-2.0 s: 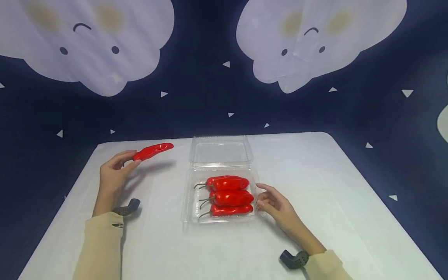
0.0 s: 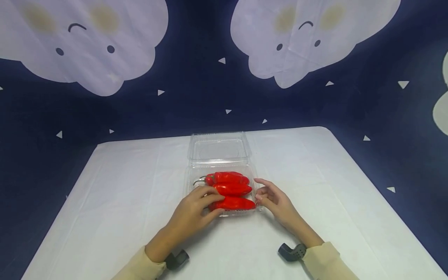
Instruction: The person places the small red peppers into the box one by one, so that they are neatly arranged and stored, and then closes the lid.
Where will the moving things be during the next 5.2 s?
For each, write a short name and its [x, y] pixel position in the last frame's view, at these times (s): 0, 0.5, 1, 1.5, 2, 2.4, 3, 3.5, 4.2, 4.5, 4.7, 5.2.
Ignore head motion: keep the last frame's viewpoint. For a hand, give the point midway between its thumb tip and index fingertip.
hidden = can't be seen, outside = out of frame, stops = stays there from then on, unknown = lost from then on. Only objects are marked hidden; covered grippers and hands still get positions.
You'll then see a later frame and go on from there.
clear plastic box with hinged lid: [221, 175] [221, 175] [221, 175] [221, 175] [220, 176] [220, 170] [221, 175] [223, 188] stops
left hand: [224, 206] [200, 178] [179, 157] [187, 155] [190, 155] [189, 152] [180, 159] [181, 176] [185, 189] [184, 192] [185, 200] [185, 203]
right hand: [256, 190] [256, 190] [256, 190] [256, 190] [257, 190] [257, 191] [257, 191] [267, 183] [266, 188] [264, 191] stops

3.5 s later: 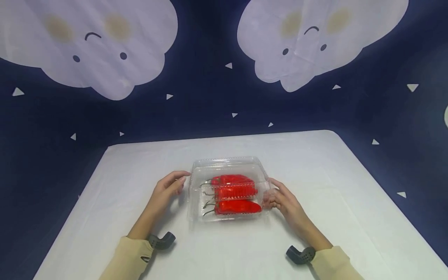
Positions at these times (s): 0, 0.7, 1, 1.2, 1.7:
left hand: [187, 177] [191, 189] [190, 193] [190, 201] [191, 203]

